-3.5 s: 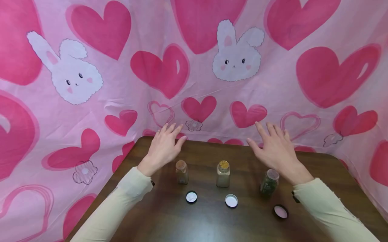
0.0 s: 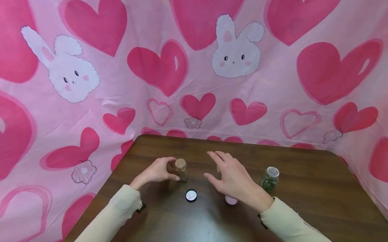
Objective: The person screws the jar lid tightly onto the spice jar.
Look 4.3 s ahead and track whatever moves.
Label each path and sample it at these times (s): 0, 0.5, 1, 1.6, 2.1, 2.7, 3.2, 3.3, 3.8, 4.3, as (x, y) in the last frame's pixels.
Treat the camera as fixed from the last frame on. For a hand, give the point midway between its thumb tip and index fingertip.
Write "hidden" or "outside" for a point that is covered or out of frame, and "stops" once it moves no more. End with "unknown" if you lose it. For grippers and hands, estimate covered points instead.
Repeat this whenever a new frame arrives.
black jar lid with white liner: (191, 196) (191, 196) (191, 196) (191, 196) (191, 196) (191, 195) (191, 195) (192, 194) (193, 191) (194, 188)
right hand: (206, 165) (202, 171) (198, 183) (193, 196) (191, 199) (190, 200) (190, 199) (190, 199) (190, 195) (192, 192)

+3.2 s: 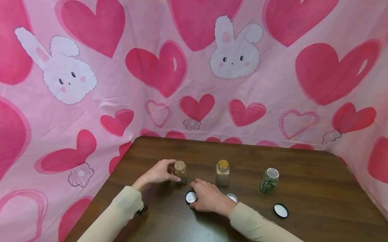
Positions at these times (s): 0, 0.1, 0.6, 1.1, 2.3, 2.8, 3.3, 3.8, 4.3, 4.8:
black jar lid with white liner: (191, 197) (191, 196) (192, 193) (193, 190) (195, 176) (194, 172) (192, 167) (190, 162) (185, 161) (182, 163)
right hand: (190, 202) (190, 201) (190, 197) (191, 194) (193, 177) (192, 174) (189, 169) (187, 164) (182, 163) (178, 165)

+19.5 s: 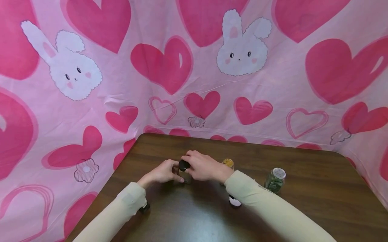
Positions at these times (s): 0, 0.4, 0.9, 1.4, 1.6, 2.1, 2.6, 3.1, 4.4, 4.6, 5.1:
right hand: (183, 169) (184, 169) (184, 168) (182, 167) (182, 168) (183, 169) (183, 169) (183, 168) (194, 169) (196, 171) (200, 175)

